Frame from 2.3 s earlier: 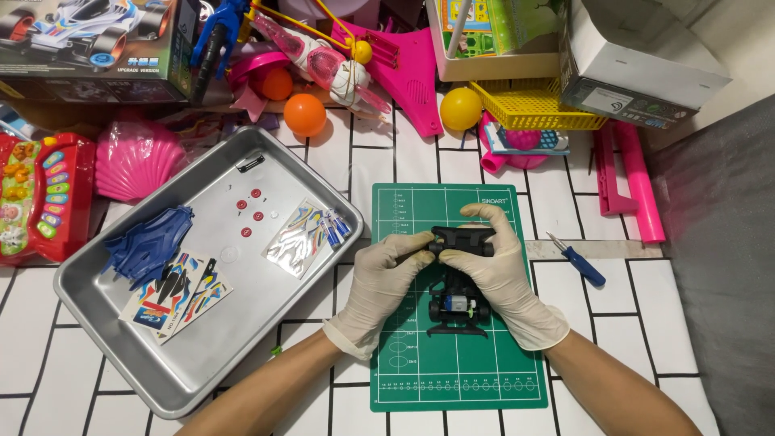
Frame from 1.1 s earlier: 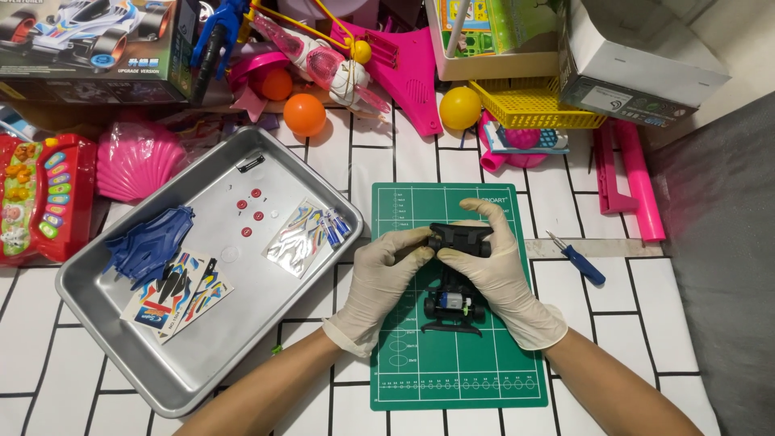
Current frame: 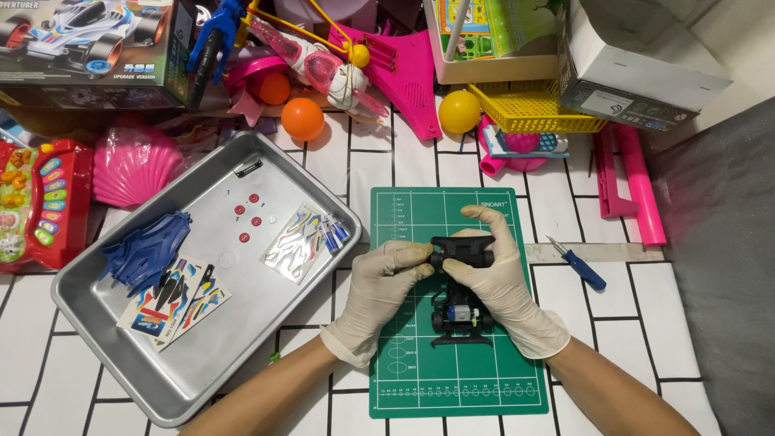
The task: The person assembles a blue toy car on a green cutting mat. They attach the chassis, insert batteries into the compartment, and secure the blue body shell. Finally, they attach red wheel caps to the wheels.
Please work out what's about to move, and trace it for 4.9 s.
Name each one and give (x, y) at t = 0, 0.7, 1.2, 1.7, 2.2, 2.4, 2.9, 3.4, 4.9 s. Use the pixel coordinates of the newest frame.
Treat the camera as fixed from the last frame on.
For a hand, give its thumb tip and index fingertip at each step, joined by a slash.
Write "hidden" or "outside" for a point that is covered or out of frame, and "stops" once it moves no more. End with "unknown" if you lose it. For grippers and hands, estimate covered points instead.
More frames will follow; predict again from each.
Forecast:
black toy car chassis: (461, 289) (460, 293) (458, 295) (458, 295) (457, 296) (457, 295) (455, 287) (460, 291) (443, 280)
left hand: (439, 270)/(430, 253) (439, 271)/(432, 256) (438, 272)/(431, 258) (438, 273)/(430, 259) (437, 272)/(430, 259) (439, 272)/(432, 260) (432, 262)/(423, 242) (438, 270)/(429, 256) (427, 256)/(414, 220)
right hand: (439, 264)/(463, 214) (439, 266)/(464, 217) (437, 267)/(461, 215) (437, 269)/(458, 216) (436, 269)/(455, 217) (435, 269)/(455, 217) (440, 260)/(465, 207) (441, 271)/(465, 207) (462, 249)/(476, 214)

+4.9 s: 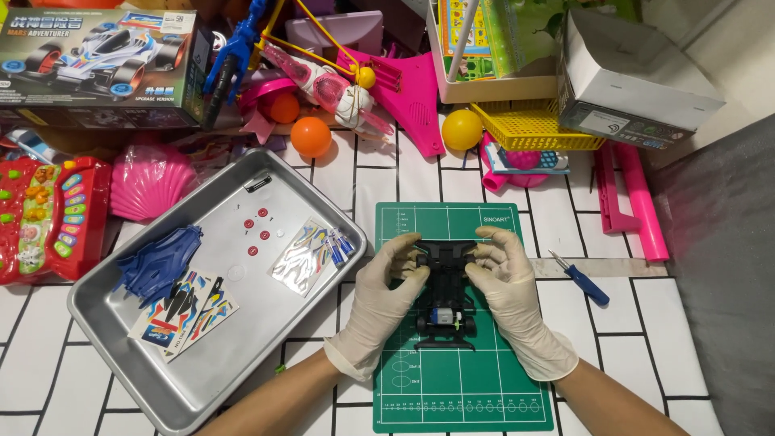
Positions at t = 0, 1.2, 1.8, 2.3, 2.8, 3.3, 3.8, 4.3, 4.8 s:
left hand: (430, 271)/(417, 235) (432, 278)/(430, 244) (435, 281)/(434, 247) (429, 277)/(429, 246) (385, 245)/(391, 224) (236, 193)/(241, 180) (249, 187)/(254, 179) (254, 195)/(256, 184) (339, 240)/(340, 231)
right hand: (464, 264)/(478, 229) (452, 273)/(453, 249) (450, 271)/(447, 249) (461, 260)/(460, 243) (469, 258)/(467, 239) (473, 258)/(470, 240) (477, 255)/(474, 239) (475, 259)/(471, 244) (473, 259)/(465, 246)

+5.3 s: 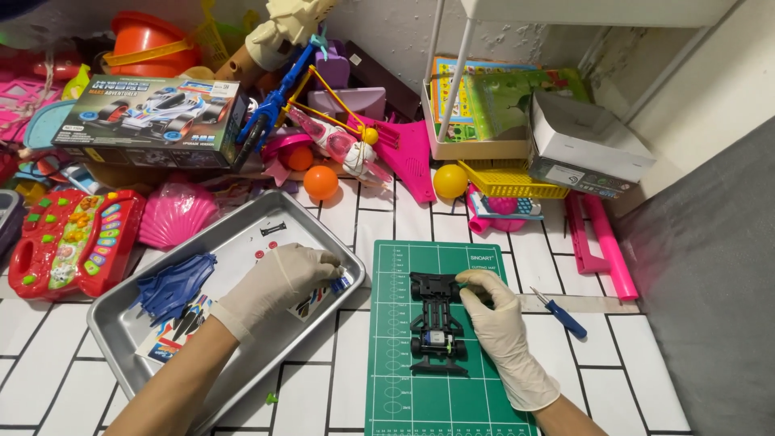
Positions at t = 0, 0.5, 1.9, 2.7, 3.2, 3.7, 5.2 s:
black toy car chassis: (436, 322) (436, 322) (436, 322) (435, 320) (434, 320) (434, 316) (425, 310)
blue and white battery: (343, 280) (335, 276) (450, 302) (442, 311) (442, 306) stops
left hand: (334, 280)/(334, 278) (288, 284)/(315, 274) (452, 286)/(445, 270) (436, 345)/(418, 277) (436, 349)/(421, 281) (436, 350)/(421, 281) (436, 343)/(417, 277)
right hand: (463, 292)/(456, 280) (467, 291)/(459, 278) (448, 314)/(449, 299) (452, 326)/(447, 319) (446, 319)/(446, 321) (444, 316)/(445, 320) (448, 313)/(447, 322)

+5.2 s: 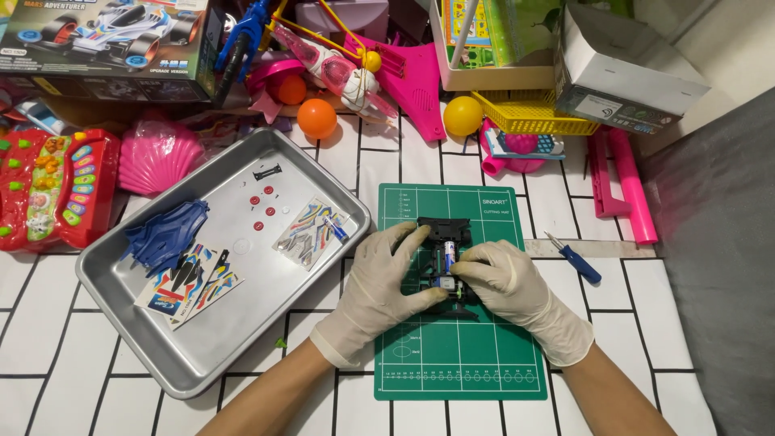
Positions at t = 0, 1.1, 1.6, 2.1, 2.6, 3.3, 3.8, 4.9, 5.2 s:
black toy car chassis: (444, 268) (466, 265) (466, 265) (466, 265) (453, 271) (448, 266) (443, 264) (440, 260) (456, 265)
blue and white battery: (339, 231) (340, 219) (446, 258) (452, 264) (441, 263) (440, 258) stops
left hand: (446, 294)/(427, 226) (344, 218)/(339, 195) (435, 272)/(439, 253) (443, 281)/(454, 262) (427, 272)/(427, 250) (421, 272)/(432, 259) stops
right hand: (459, 263)/(459, 272) (469, 254)/(465, 255) (445, 274)/(447, 254) (442, 280)/(447, 259) (441, 277)/(444, 258) (443, 268)/(442, 258) (440, 268)/(444, 264) (457, 266)/(444, 261) (470, 248)/(471, 228)

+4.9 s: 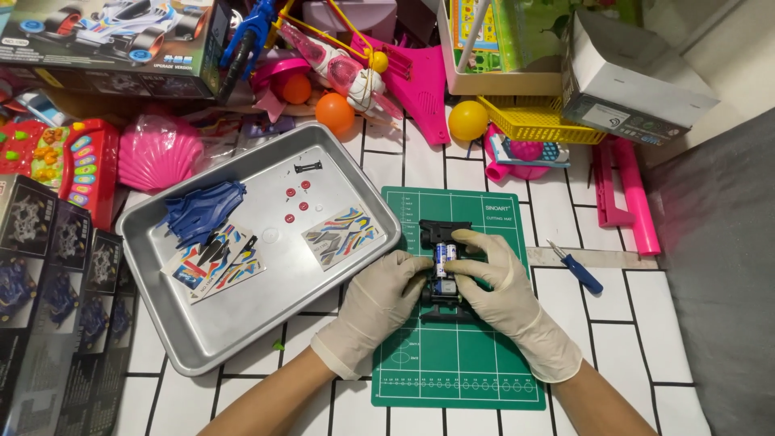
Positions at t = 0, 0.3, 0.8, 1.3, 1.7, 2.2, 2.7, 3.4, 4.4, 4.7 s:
black toy car chassis: (446, 271) (462, 278) (472, 282) (473, 291) (464, 303) (465, 303) (465, 299) (465, 300) stops
left hand: (426, 277)/(433, 264) (424, 279)/(434, 262) (424, 274)/(433, 259) (457, 272)/(434, 237) (457, 282)/(442, 259) (456, 282)/(442, 262) stops
right hand: (458, 272)/(445, 267) (472, 254)/(473, 234) (463, 267)/(464, 244) (460, 265)/(472, 242) (451, 275)/(460, 261) (452, 277)/(465, 276) (452, 278)/(465, 278) (452, 278)/(464, 279) (453, 277)/(463, 279) (458, 275)/(461, 277)

